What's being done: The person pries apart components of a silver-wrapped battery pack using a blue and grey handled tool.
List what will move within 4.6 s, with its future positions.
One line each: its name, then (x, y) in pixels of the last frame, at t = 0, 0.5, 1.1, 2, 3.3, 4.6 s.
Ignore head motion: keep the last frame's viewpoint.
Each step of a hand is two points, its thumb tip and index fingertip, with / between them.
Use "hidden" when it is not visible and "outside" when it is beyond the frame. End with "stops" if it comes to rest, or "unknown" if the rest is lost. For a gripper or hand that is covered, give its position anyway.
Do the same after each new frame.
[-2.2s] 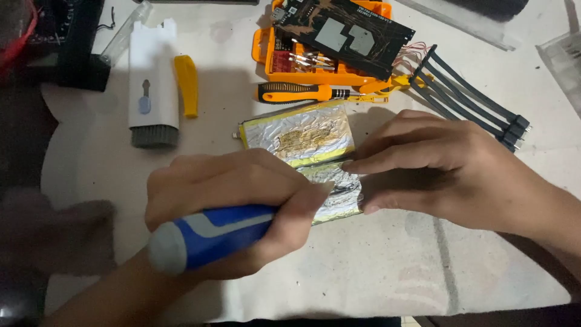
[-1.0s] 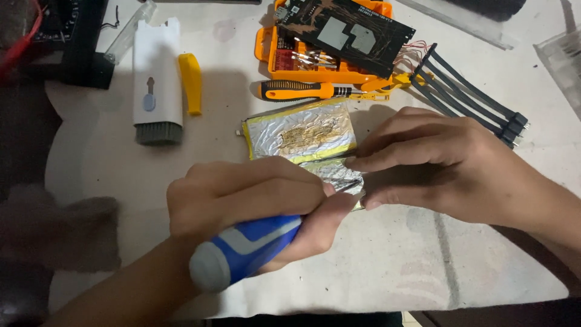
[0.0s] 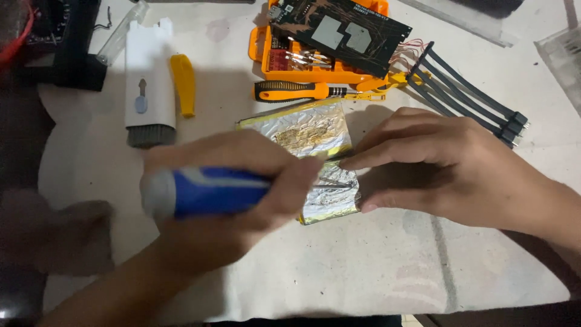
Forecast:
blue and grey screwdriver: (247, 191) (252, 191) (249, 169) (240, 134) (215, 113) (198, 150)
left hand: (312, 166)/(302, 186) (320, 181)/(304, 204) (309, 153)/(300, 170) (272, 88)/(277, 121) (221, 56)/(251, 97) (261, 103)/(257, 148)
right hand: (365, 214)/(344, 169) (364, 212)/(344, 168) (364, 216)/(342, 166) (370, 201)/(373, 178) (411, 116)/(407, 125) (357, 220)/(344, 159)

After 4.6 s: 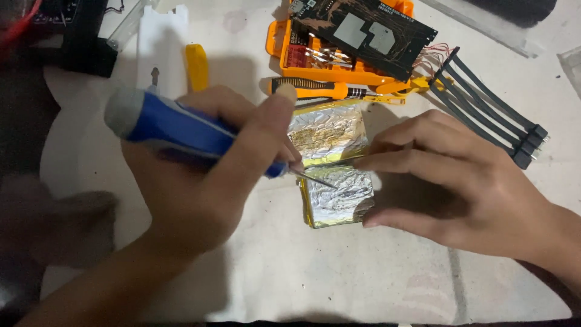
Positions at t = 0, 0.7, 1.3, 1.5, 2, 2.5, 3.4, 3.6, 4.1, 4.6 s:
blue and grey screwdriver: (218, 147) (223, 151) (231, 147) (230, 145) (228, 150) (223, 151) (247, 177) (249, 166) (241, 162) (231, 166)
left hand: (288, 102)/(280, 149) (290, 108)/(282, 150) (300, 112)/(294, 150) (298, 109)/(292, 144) (295, 117)/(292, 156) (296, 118)/(286, 156) (327, 154)/(304, 183) (319, 146)/(306, 170) (308, 140)/(301, 151) (309, 136)/(303, 156)
right hand: (370, 227)/(361, 164) (372, 226)/(362, 166) (371, 233)/(360, 168) (370, 233)/(361, 170) (372, 236)/(358, 168) (372, 233)/(359, 168) (371, 234)/(358, 167) (369, 234)/(356, 169) (375, 235)/(378, 175) (383, 184)/(401, 136)

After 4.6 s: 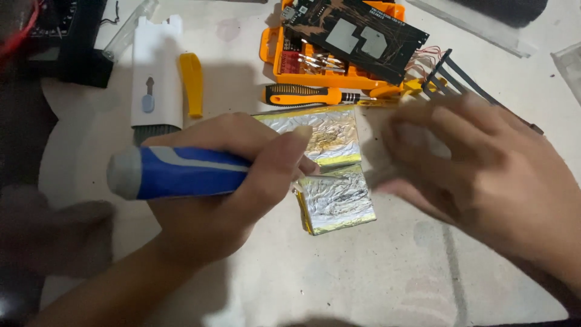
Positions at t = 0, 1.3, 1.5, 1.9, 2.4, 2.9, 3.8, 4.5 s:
blue and grey screwdriver: (222, 174) (255, 217) (236, 179) (241, 192) (220, 162) (206, 149) (202, 150) (200, 148)
left hand: (299, 143)/(294, 162) (308, 244)/(299, 248) (311, 158)/(302, 178) (321, 164)/(311, 168) (298, 133)/(292, 155) (271, 102)/(270, 148) (258, 101)/(255, 141) (255, 96)/(255, 136)
right hand: (378, 187)/(395, 138) (372, 234)/(365, 171) (375, 235)/(366, 171) (372, 233)/(364, 172) (394, 197)/(388, 157) (409, 157)/(401, 134) outside outside

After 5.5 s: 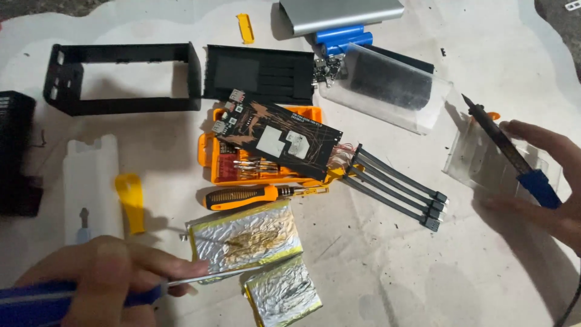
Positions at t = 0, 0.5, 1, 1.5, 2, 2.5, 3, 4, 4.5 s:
blue and grey screwdriver: (113, 296) (119, 288) (114, 281) (105, 283) (108, 288) (109, 290) (101, 302) (135, 312) (149, 316)
left hand: (120, 234)/(155, 278) (97, 249)/(143, 280) (109, 224)/(139, 270) (117, 222)/(134, 262) (118, 221)/(132, 258) (116, 223)/(133, 259) (141, 243)/(152, 274) (175, 265)/(185, 293) (197, 273)/(208, 293)
right hand: (489, 204)/(511, 123) (487, 201)/(523, 123) (456, 146)/(432, 119) (448, 150)/(425, 120) (486, 134)/(486, 113) (499, 143)/(480, 129) (387, 257)/(374, 222) (314, 322)/(286, 261) (314, 324)/(285, 266)

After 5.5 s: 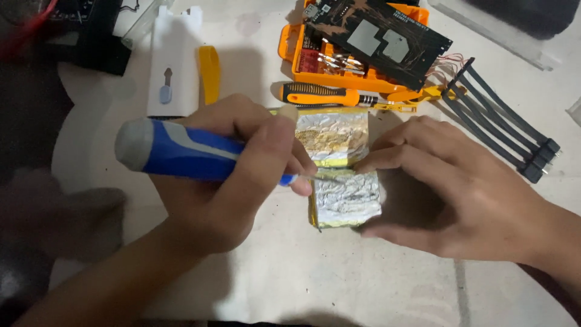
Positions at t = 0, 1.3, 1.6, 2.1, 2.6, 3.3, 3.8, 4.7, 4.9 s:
blue and grey screwdriver: (227, 162) (187, 138) (192, 138) (193, 139) (194, 142) (201, 138) (196, 146) (190, 141) (179, 120)
small silver-wrapped battery: (345, 198) (345, 203) (345, 203) (345, 203) (345, 203) (345, 203) (345, 203) (345, 203) (335, 218)
left hand: (290, 121)/(288, 160) (222, 72)/(237, 139) (224, 75)/(237, 143) (220, 78)/(228, 147) (221, 80)/(230, 146) (237, 82)/(245, 137) (246, 88)/(256, 127) (239, 85)/(249, 123) (206, 50)/(229, 111)
right hand: (368, 238)/(361, 167) (379, 302)/(383, 283) outside/(541, 168) outside outside (466, 195)/(450, 147) (380, 206)/(355, 157) (393, 228)/(371, 175) (357, 248)/(345, 179)

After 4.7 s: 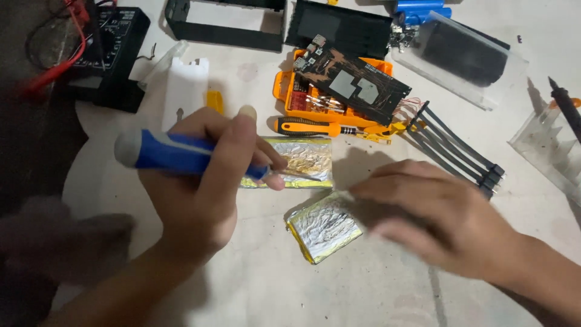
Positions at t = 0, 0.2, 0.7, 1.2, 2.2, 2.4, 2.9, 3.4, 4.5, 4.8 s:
blue and grey screwdriver: (211, 163) (201, 147) (231, 146) (238, 165) (258, 183) (265, 184) (255, 186) (265, 199) (277, 208) (271, 209)
small silver-wrapped battery: (324, 228) (323, 230) (338, 210) (350, 197) stops
left hand: (250, 121)/(255, 149) (225, 97)/(238, 140) (257, 106)/(262, 135) (269, 139)/(283, 135) (299, 158)/(322, 141) (300, 161)/(325, 143) (297, 161)/(322, 145) (308, 172)/(327, 150) (323, 182)/(349, 165) (321, 171)/(344, 158)
right hand: (371, 235)/(352, 192) (344, 257)/(330, 196) (347, 253)/(345, 182) (355, 235)/(361, 173) (354, 235)/(355, 172) (354, 234)/(353, 171) (351, 234)/(347, 168) (350, 233)/(348, 165) stops

